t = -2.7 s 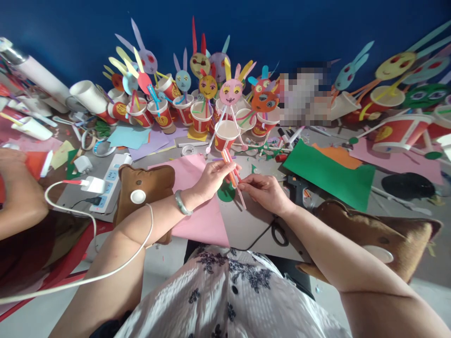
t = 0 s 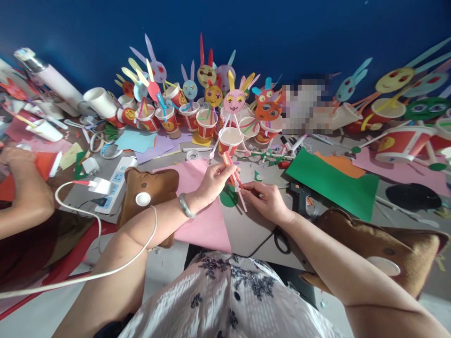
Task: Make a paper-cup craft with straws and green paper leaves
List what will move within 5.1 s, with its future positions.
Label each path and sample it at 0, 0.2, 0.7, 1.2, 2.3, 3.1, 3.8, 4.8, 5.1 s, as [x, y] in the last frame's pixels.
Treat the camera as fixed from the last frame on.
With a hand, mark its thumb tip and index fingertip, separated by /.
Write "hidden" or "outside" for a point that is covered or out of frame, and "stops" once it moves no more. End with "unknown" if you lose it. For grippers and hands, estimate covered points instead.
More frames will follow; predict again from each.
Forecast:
bundle of pink and orange straws: [235, 179] [235, 180] [234, 178] [234, 176] [235, 178] [241, 183] [242, 184] [240, 186] [242, 189]
left hand: [238, 164]/[239, 172] [238, 164]/[238, 172] [237, 161]/[236, 170] [237, 159]/[235, 168] [237, 160]/[236, 168] [248, 172]/[248, 180] [248, 174]/[254, 179] [250, 174]/[251, 183] [251, 177]/[252, 185]
right hand: [242, 190]/[239, 190] [243, 190]/[240, 190] [246, 189]/[239, 188] [248, 186]/[240, 185] [245, 188]/[243, 194] [241, 193]/[236, 194] [239, 192]/[239, 202] stops

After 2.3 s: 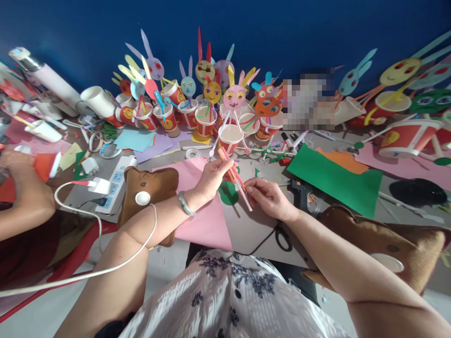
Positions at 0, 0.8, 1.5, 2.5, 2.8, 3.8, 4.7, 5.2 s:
bundle of pink and orange straws: [235, 176] [241, 181] [242, 182] [241, 184] [242, 187] [238, 187] [238, 196] [240, 200]
black-handled scissors: [280, 232] [280, 232] [280, 232] [280, 232] [280, 232] [280, 232] [279, 222] [283, 224]
left hand: [237, 157]/[236, 166] [248, 170]/[249, 178] [248, 172]/[254, 177] [250, 172]/[252, 181] [251, 175]/[252, 182] [248, 170]/[235, 183] [253, 177]/[240, 183] [250, 179]/[248, 186]
right hand: [245, 186]/[243, 192] [241, 191]/[237, 192] [239, 190]/[240, 200] [238, 193]/[238, 202] [238, 192]/[238, 203] [235, 190]/[240, 200] [292, 239]/[298, 237] [293, 232]/[301, 236]

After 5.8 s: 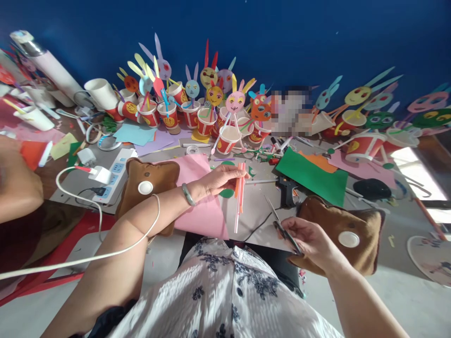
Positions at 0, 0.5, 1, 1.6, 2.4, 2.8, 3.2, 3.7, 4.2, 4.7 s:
bundle of pink and orange straws: [240, 194] [240, 191] [242, 190] [243, 189] [245, 191] [245, 191] [244, 189] [238, 184] [240, 189] [240, 195]
black-handled scissors: [281, 226] [270, 214] [264, 211] [259, 208] [258, 205] [257, 203] [267, 201] [267, 203] [260, 201] [261, 194]
left hand: [250, 171]/[247, 178] [247, 165]/[245, 171] [245, 162]/[244, 168] [242, 163]/[243, 167] [246, 166]/[245, 171] [243, 167]/[243, 171] [242, 165]/[242, 170] [247, 166]/[240, 176] [252, 175]/[249, 180] [253, 174]/[249, 181]
right hand: [281, 239]/[279, 231] [267, 222]/[275, 214] [260, 215]/[268, 209] [258, 210]/[262, 205] [254, 209]/[264, 208] [254, 209]/[264, 214] [264, 205]/[271, 211] [267, 210]/[275, 209] [266, 206]/[268, 203] [265, 190]/[264, 190]

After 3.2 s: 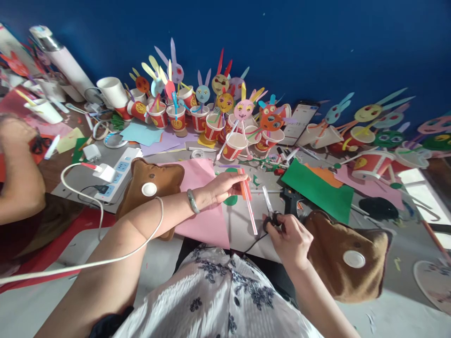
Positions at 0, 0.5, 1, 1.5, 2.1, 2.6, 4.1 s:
bundle of pink and orange straws: [248, 198] [243, 193] [245, 198] [245, 205] [245, 210] [245, 213] [232, 210]
black-handled scissors: [271, 212] [270, 214] [262, 211] [265, 205] stops
left hand: [248, 174]/[248, 179] [253, 176]/[246, 184] [258, 185]/[254, 190] [260, 184]/[255, 191] [263, 204]/[249, 206] [264, 200]/[249, 205] [256, 186]/[253, 191]
right hand: [268, 216]/[274, 223] [269, 221]/[277, 221] [269, 217]/[271, 214] [270, 201]/[268, 200] [251, 187]/[255, 193] [252, 189]/[256, 192] [247, 177]/[252, 182]

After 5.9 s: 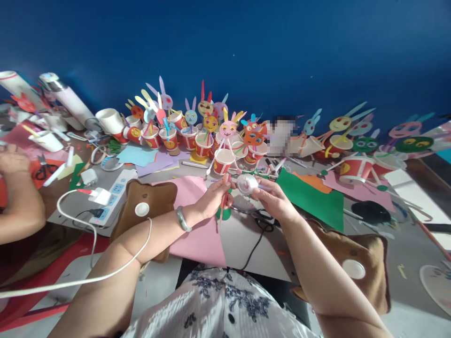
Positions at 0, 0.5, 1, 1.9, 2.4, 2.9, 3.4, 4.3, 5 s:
left hand: [234, 181]/[233, 188] [236, 184]/[237, 193] [240, 187]/[238, 198] [240, 192]/[237, 204] [231, 188]/[232, 196] [231, 195]/[235, 202] [226, 180]/[225, 190] [231, 192]/[230, 202] [230, 185]/[227, 196]
right hand: [252, 188]/[245, 186] [255, 192]/[249, 193] [249, 189]/[244, 184] [251, 188]/[244, 180] [244, 183]/[241, 175] [254, 186]/[249, 184] [253, 184]/[248, 182] unknown

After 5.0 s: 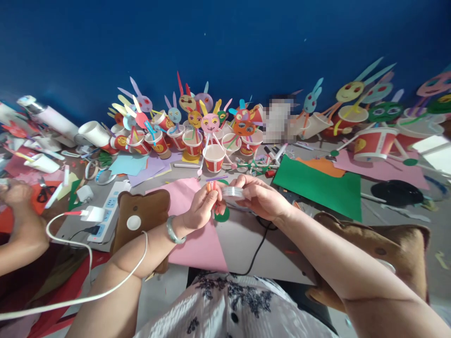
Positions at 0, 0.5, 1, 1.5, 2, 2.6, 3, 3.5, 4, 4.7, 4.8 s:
roll of clear tape: [233, 192] [227, 184] [227, 184] [227, 184] [231, 181] [229, 180] [225, 186] [225, 189] [221, 194] stops
large green paper sheet: [320, 187] [295, 176] [385, 124] [340, 173] stops
left hand: [217, 189]/[218, 200] [210, 177]/[211, 186] [210, 178]/[211, 186] [213, 176]/[210, 182] [216, 177]/[215, 184] [218, 179]/[216, 186] [214, 174]/[213, 185] [214, 173]/[213, 183] [216, 176]/[215, 189] stops
right hand: [240, 194]/[239, 191] [294, 189]/[296, 175] [408, 143]/[401, 121] [266, 196]/[261, 186] [231, 193]/[233, 172] [233, 191]/[234, 184] [229, 199]/[229, 180] [227, 199]/[232, 198] [230, 201]/[223, 197] [230, 199]/[228, 199] [230, 199]/[227, 200]

